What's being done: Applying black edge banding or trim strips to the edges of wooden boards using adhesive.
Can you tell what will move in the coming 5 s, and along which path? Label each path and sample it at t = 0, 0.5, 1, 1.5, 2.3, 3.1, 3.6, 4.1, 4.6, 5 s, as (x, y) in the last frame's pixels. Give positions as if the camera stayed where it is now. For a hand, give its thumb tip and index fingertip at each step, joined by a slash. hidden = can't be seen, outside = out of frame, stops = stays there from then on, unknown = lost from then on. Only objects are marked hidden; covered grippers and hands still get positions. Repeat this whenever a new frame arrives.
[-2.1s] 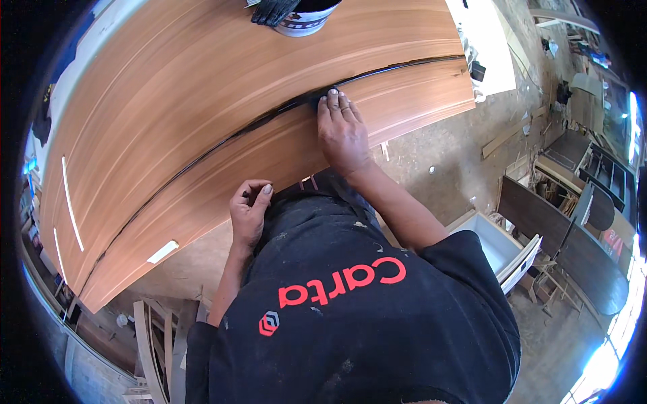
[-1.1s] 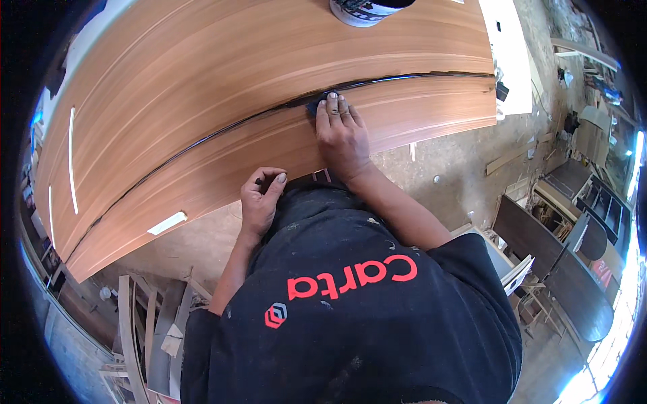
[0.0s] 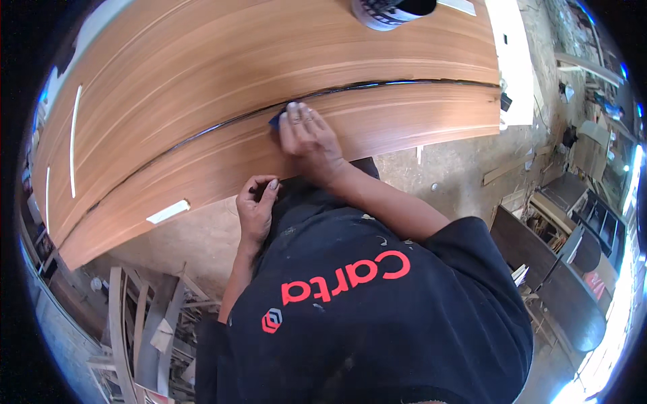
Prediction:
dark blue cloth rag: (279, 120) (286, 158) (450, 151) (504, 148) (514, 121) (523, 115) (521, 123) (530, 116) (530, 123) (532, 136)
thin wooden stick with black tip: (259, 188) (332, 172) (416, 159) (486, 152) (507, 108) (509, 124) (511, 124) (516, 130) (521, 136) (524, 140)
left hand: (270, 187)/(272, 184) (269, 175)/(274, 162) (443, 153)/(446, 137) (495, 148)/(493, 148) (515, 106)/(514, 106) (520, 121)/(512, 109) (523, 112)/(513, 105) (522, 124)/(519, 121) (523, 128)/(524, 127) (529, 134)/(530, 133)
right hand: (286, 129)/(288, 109) (295, 161)/(279, 159) (456, 158)/(452, 148) (513, 152)/(510, 147) (532, 127)/(531, 123) (534, 96)/(524, 90) (528, 133)/(532, 127) (543, 93)/(537, 89) (540, 92)/(533, 88) (543, 123)/(539, 111)

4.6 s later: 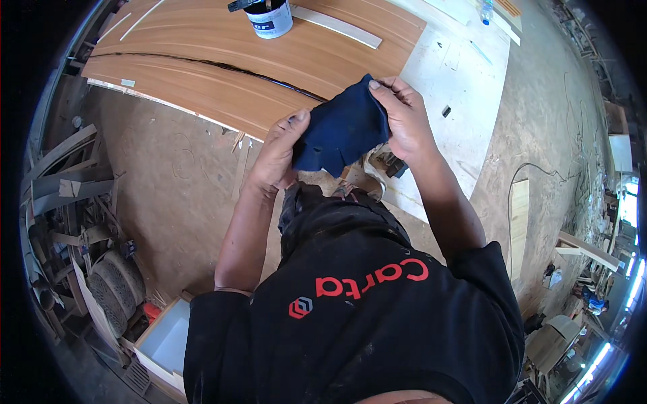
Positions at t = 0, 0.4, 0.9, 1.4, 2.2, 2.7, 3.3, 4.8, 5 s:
dark blue cloth rag: (342, 127) (345, 152) (353, 157) (359, 170) (344, 127) (346, 134) (359, 127) (210, 58) (213, 59)
thin wooden stick with black tip: (310, 133) (316, 144) (325, 171) (320, 171) (313, 171) (300, 182) (284, 183) (240, 195) (239, 196)
left hand: (303, 111)/(316, 120) (330, 138)/(342, 147) (326, 158)/(320, 149) (351, 173)/(354, 169) (328, 166)/(325, 159) (311, 177)/(309, 170) (295, 180)/(295, 173) (245, 188)/(248, 186) (244, 187)/(246, 187)
right hand: (373, 87)/(369, 87) (372, 138)/(370, 119) (366, 169)/(362, 173) (367, 161)/(362, 156) (355, 131)/(346, 121) (355, 135)/(347, 133) (366, 130)/(354, 123) (212, 55)/(209, 57) (214, 54)/(212, 57)

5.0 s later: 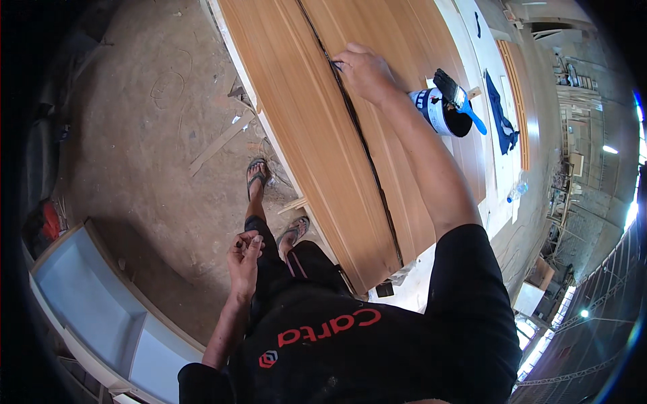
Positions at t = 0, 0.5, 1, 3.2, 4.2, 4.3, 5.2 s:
dark blue cloth rag: (336, 65) (340, 77) (346, 90) (371, 155) (404, 237) (402, 264) (393, 298)
thin wooden stick with black tip: (246, 242) (248, 248) (250, 253) (264, 276) (292, 280) (319, 284) (374, 299)
right hand: (343, 64)/(336, 61) (348, 74)/(340, 72) (353, 89)/(346, 86) (381, 154)/(374, 152) (399, 238)/(396, 231) (408, 261)/(405, 255) (399, 303)/(401, 292)

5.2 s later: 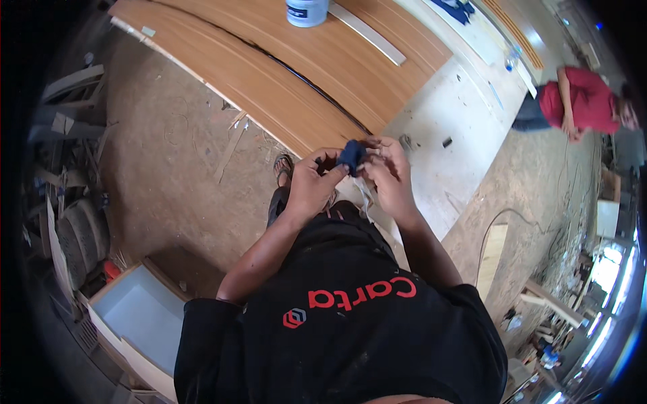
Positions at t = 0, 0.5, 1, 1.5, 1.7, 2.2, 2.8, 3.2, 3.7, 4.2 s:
dark blue cloth rag: (351, 157) (328, 88) (256, 36) (258, 41) (260, 44) (272, 53) (294, 68) (306, 76) (320, 88) (341, 105)
thin wooden stick with black tip: (326, 164) (284, 160) (246, 233) (244, 221) (244, 221) (246, 219) (248, 222) (251, 222) (252, 222) (256, 221)
left hand: (347, 169)/(344, 157) (292, 160)/(285, 147) (253, 224)/(251, 222) (251, 212)/(251, 210) (250, 212)/(250, 211) (254, 210)/(255, 208) (256, 213)/(257, 211) (258, 215)/(259, 213) (260, 215)/(261, 212) (265, 214)/(265, 212)
right hand: (361, 160)/(359, 147) (330, 93)/(328, 86) (264, 36)/(257, 34) (268, 40)/(259, 43) (271, 41)/(262, 45) (283, 51)/(275, 54) (305, 67)/(297, 71) (316, 77)/(310, 80) (332, 91)/(326, 93) (352, 110)/(345, 109)

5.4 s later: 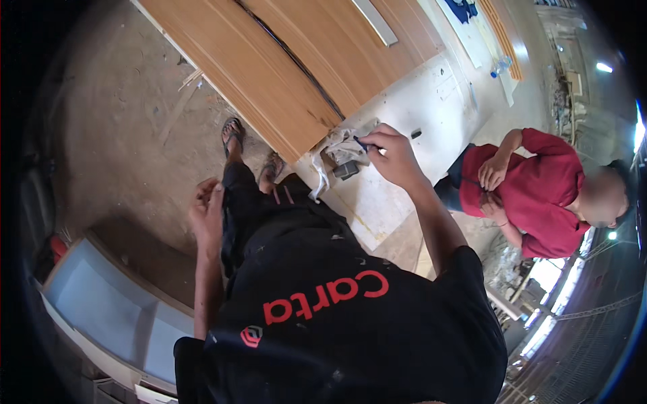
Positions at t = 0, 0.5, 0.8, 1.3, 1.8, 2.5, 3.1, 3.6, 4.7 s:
dark blue cloth rag: (363, 144) (334, 165) (338, 165) (339, 156) (345, 112) (325, 90) (315, 75) (320, 80) (284, 39)
thin wooden stick with black tip: hidden (303, 161) (309, 156) (309, 156) (267, 159) (247, 164) (234, 164) (233, 166) (217, 156)
left hand: (217, 186)/(219, 180) (319, 171)/(321, 166) (327, 159)/(328, 155) (326, 163)/(326, 150) (282, 164)/(279, 154) (261, 162)/(259, 157) (248, 162)/(247, 156) (245, 163)/(246, 159) (227, 154)/(228, 151)
right hand: (368, 149)/(365, 148) (345, 171)/(341, 160) (348, 173)/(344, 163) (339, 164)/(337, 151) (351, 118)/(350, 106) (329, 91)/(326, 88) (319, 77)/(318, 76) (324, 83)/(322, 81) (288, 41)/(289, 42)

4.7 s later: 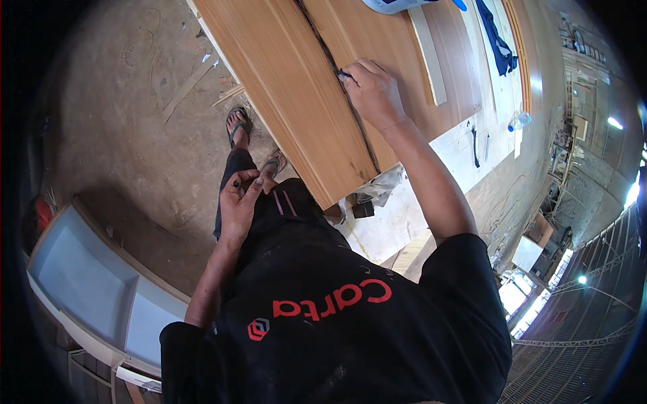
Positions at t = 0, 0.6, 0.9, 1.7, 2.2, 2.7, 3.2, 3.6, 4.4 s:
dark blue cloth rag: (344, 75) (334, 56) (328, 46) (336, 4) (336, 213) (368, 173) (332, 133) (342, 47) (326, 42)
thin wooden stick with black tip: (246, 181) (238, 175) (236, 174) (229, 173) (312, 208) (300, 207) (245, 203) (207, 179) (203, 168)
right hand: (347, 78)/(349, 80) (339, 58)/(339, 58) (334, 46)/(333, 46) (336, 8)/(341, 1) (341, 215)/(339, 202) (368, 181)/(374, 169) (334, 141)/(334, 131) (340, 54)/(341, 43) (337, 45)/(327, 39)

